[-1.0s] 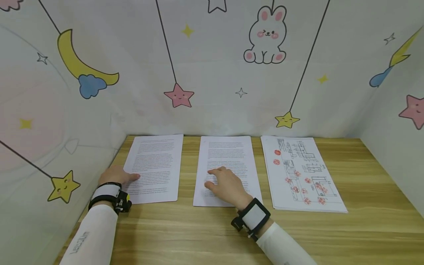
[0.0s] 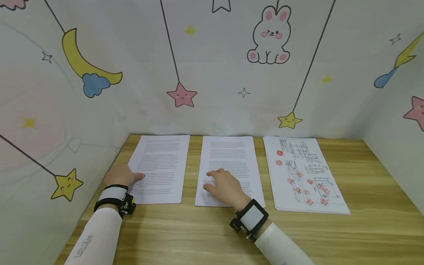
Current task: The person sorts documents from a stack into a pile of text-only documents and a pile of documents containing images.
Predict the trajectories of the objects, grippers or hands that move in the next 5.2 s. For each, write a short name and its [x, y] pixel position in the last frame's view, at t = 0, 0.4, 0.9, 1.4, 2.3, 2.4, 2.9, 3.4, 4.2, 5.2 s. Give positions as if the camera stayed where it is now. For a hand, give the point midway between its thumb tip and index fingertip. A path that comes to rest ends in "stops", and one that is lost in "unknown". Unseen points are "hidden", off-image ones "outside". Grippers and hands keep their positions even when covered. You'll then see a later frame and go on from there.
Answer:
printed text sheet: [158, 168] [159, 168] [160, 168] [163, 169] [157, 150] [156, 148] [174, 151] [194, 148] [224, 151] [231, 167]
right hand: [202, 179] [202, 179] [201, 180] [200, 181] [200, 181] [200, 179] [204, 162] [217, 155] [246, 156] [252, 166]

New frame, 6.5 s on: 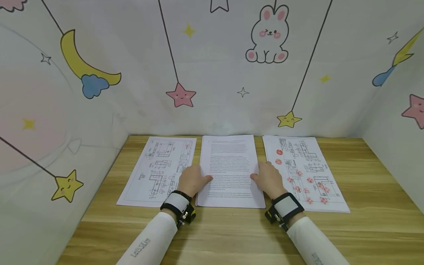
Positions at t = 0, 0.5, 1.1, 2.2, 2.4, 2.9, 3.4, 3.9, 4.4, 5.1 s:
technical drawing sheet: [160, 170] [160, 170] [160, 170] [166, 171] [168, 172] [169, 163] [185, 153] [218, 154] [236, 156] [265, 159]
left hand: [203, 176] [192, 168] [150, 166] [142, 179] [145, 177] [142, 161] [157, 151] [191, 153] [210, 160] [237, 167]
right hand: [250, 170] [239, 165] [212, 170] [212, 171] [213, 172] [212, 171] [218, 159] [231, 155] [248, 159] [280, 163]

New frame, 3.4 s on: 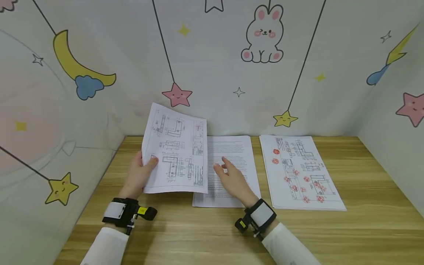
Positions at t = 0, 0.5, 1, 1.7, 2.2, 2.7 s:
technical drawing sheet: [176, 152] [211, 153] [230, 156] [261, 158] [283, 160] [294, 167]
left hand: [154, 152] [187, 154] [206, 161] [234, 167] [256, 172] [266, 180]
right hand: [215, 160] [227, 155] [245, 159] [277, 162] [299, 163] [308, 167]

